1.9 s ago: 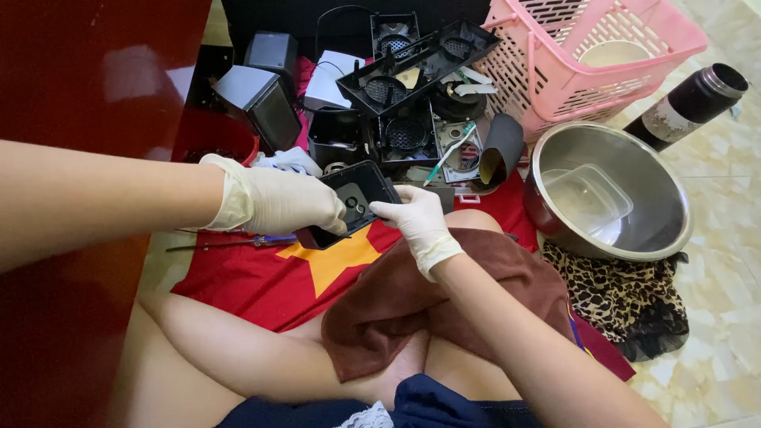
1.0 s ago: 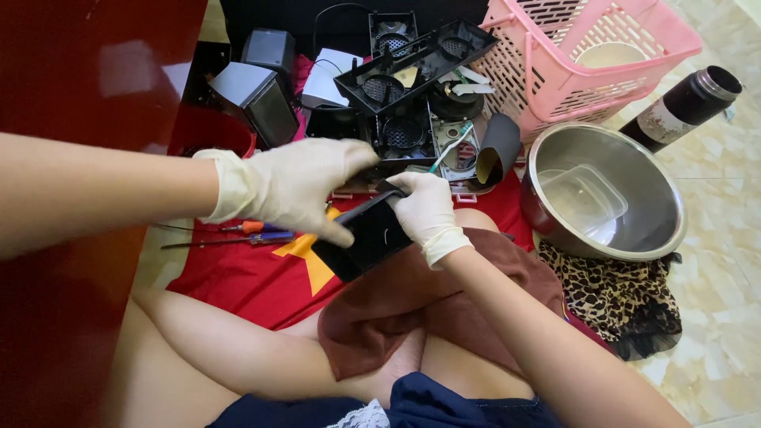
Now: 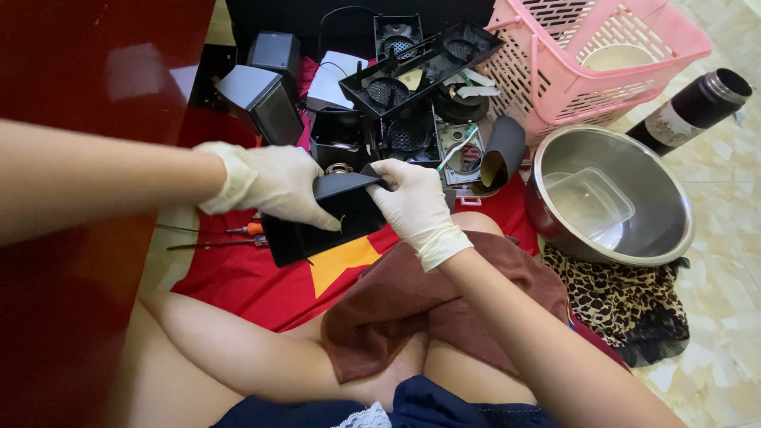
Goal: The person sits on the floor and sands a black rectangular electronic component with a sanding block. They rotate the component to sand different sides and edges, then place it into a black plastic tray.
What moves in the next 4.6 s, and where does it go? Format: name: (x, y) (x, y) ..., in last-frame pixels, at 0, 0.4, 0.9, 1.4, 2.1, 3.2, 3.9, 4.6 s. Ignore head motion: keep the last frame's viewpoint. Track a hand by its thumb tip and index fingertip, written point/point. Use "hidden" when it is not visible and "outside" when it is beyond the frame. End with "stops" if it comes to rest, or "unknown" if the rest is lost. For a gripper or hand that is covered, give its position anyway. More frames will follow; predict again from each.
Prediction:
black plastic speaker casing: (327, 219) (306, 186) (313, 182) (317, 191) (335, 221) (305, 220) (302, 216) (359, 220)
left hand: (332, 231)/(310, 204) (314, 203)/(295, 155) (324, 193)/(300, 147) (329, 203)/(305, 156) (338, 244)/(316, 200) (318, 236)/(290, 186) (313, 231)/(286, 184) (365, 238)/(339, 197)
right hand: (371, 189)/(365, 170) (364, 168)/(360, 151) (368, 157)/(366, 139) (374, 166)/(371, 150) (384, 193)/(384, 176) (372, 189)/(358, 162) (375, 181)/(359, 154) (412, 192)/(401, 168)

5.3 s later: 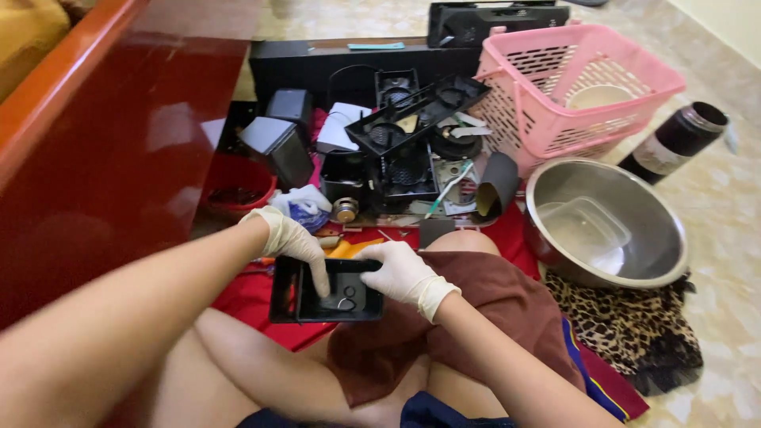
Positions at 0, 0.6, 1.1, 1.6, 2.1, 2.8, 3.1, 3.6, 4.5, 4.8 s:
black plastic speaker casing: (327, 290) (378, 310) (350, 328) (337, 332) (339, 336) (355, 329) (348, 339) (344, 353) (353, 341) (353, 339)
small piece of sandpaper: hidden (401, 280) (374, 293) (335, 316) (333, 321) (330, 329) (329, 332) (340, 343) (348, 326) (349, 326)
left hand: (320, 294)/(319, 283) (333, 301)/(332, 321) (286, 302)/(316, 304) (313, 304)/(323, 303) (325, 301)/(333, 304) (318, 304)/(331, 306) (307, 302)/(329, 306) (360, 299)/(363, 295) (385, 296)/(390, 278) (384, 289)/(382, 282)
right hand: (364, 280)/(354, 260) (398, 291)/(398, 265) (366, 308)/(371, 279) (322, 339)/(335, 319) (325, 333)/(325, 337) (311, 341)/(313, 348) (331, 332)/(330, 335) (343, 342)/(342, 345) (352, 323)/(350, 327) (352, 322)/(351, 326)

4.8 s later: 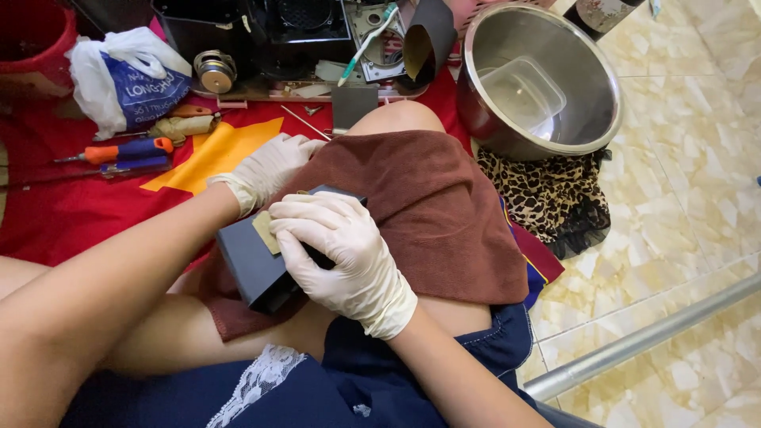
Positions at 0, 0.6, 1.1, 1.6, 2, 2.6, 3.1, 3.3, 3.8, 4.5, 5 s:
black square frame with round hole: hidden hidden hidden hidden hidden hidden hidden hidden hidden (291, 141) (117, 190)
left hand: (320, 171)/(317, 161) (302, 176)/(295, 170) (307, 166)/(296, 164) (310, 165)/(304, 145) (310, 168)/(304, 158) (304, 166)/(300, 159) (308, 151)/(309, 145) (306, 166)/(329, 150) (298, 183)/(330, 151) (279, 149)/(293, 127) (86, 176)/(75, 139)
right hand: (272, 223)/(271, 229) (274, 222)/(272, 226) (275, 225)/(274, 229) (272, 225)/(270, 228) (271, 224)/(269, 228) (273, 223)/(271, 226) (281, 240)/(278, 226) (271, 240)/(273, 230) (270, 241)/(268, 230) (270, 244)/(268, 235) (278, 228)/(268, 214)

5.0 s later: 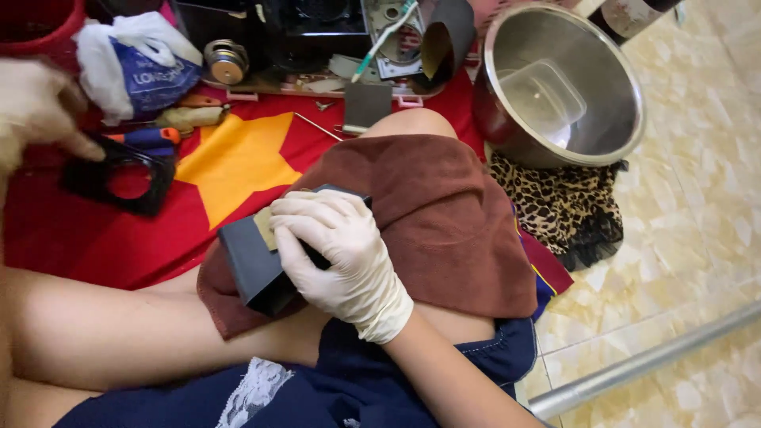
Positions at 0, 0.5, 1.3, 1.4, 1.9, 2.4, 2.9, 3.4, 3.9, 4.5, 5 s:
black plastic speaker casing: (276, 253) (265, 248) (268, 246) (269, 244) (276, 242) (278, 241) (282, 248) (258, 258) (247, 274) (271, 257) (277, 264)
small piece of sandpaper: (266, 228) (257, 221) (260, 219) (259, 217) (268, 218) (268, 216) (278, 214) (260, 232) (224, 277) (273, 241) (282, 271)
black square frame with round hole: (119, 176) (100, 164) stops
white and blue plastic bag: (139, 67) (147, 87) (133, 29) stops
yellow-handled screwdriver: (319, 127) (319, 127) (319, 127) (319, 127) (337, 134) (367, 92) (331, 133) stops
left hand: (87, 160)/(78, 122) (256, 105)/(244, 80) (166, 42)/(114, 9) (215, 45)/outside (332, 141)/(327, 127) (331, 96)/(319, 91) (286, 103)/(276, 109) (290, 311)/(245, 188) (278, 308)/(242, 209) (284, 303)/(250, 210) (284, 308)/(250, 208)
right hand: (282, 235)/(272, 220) (274, 229)/(267, 212) (276, 228)/(269, 212) (275, 227)/(268, 211) (280, 227)/(278, 215) (280, 226)/(278, 214) (294, 207)/(288, 220) (262, 238)/(254, 221) (231, 287)/(215, 278) (292, 220)/(273, 231) (303, 222)/(288, 267)

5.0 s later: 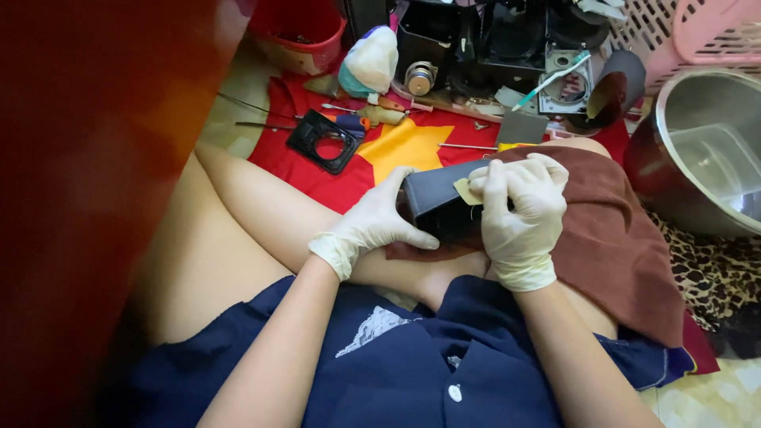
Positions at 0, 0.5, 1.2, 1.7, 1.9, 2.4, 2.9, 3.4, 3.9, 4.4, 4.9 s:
black plastic speaker casing: (449, 202) (444, 194) (440, 198) (433, 198) (442, 198) (433, 193) (452, 187) (449, 189) (428, 174) (397, 173) (396, 171)
small piece of sandpaper: (468, 190) (453, 195) (455, 171) (470, 178) (476, 181) (448, 197) (419, 213) (417, 189) (414, 167) (388, 163) (391, 157)
left hand: (439, 244)/(423, 177) (438, 239)/(415, 179) (432, 242)/(417, 179) (432, 242)/(419, 180) (431, 243)/(418, 178) (433, 243)/(419, 181) (423, 180)/(415, 171) (433, 239)/(420, 179) (428, 220)/(399, 155) (409, 190)/(377, 169) (396, 173)/(370, 166)
right hand: (493, 157)/(472, 189) (477, 157)/(465, 196) (455, 160)/(458, 165) (423, 176)/(427, 182) (446, 161)/(456, 169) (416, 180)/(422, 183) (396, 200)/(406, 200) (408, 191)/(410, 195) (409, 180)/(412, 161) (388, 175)/(386, 157) (382, 183)/(389, 153)

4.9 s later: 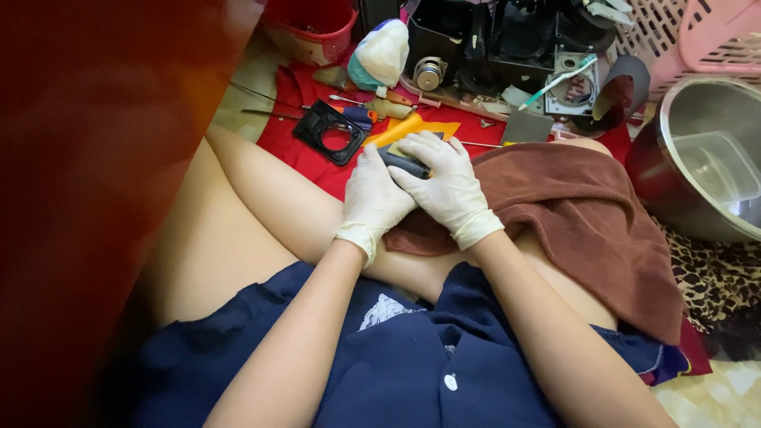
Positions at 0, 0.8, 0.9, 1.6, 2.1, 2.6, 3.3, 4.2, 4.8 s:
left hand: (406, 164)/(379, 157) (406, 177)/(378, 158) (405, 178)/(377, 159) (407, 187)/(374, 155) (402, 183)/(376, 156) (408, 181)/(374, 153) (413, 189)/(374, 153) (409, 184)/(372, 155) (405, 185)/(372, 152)

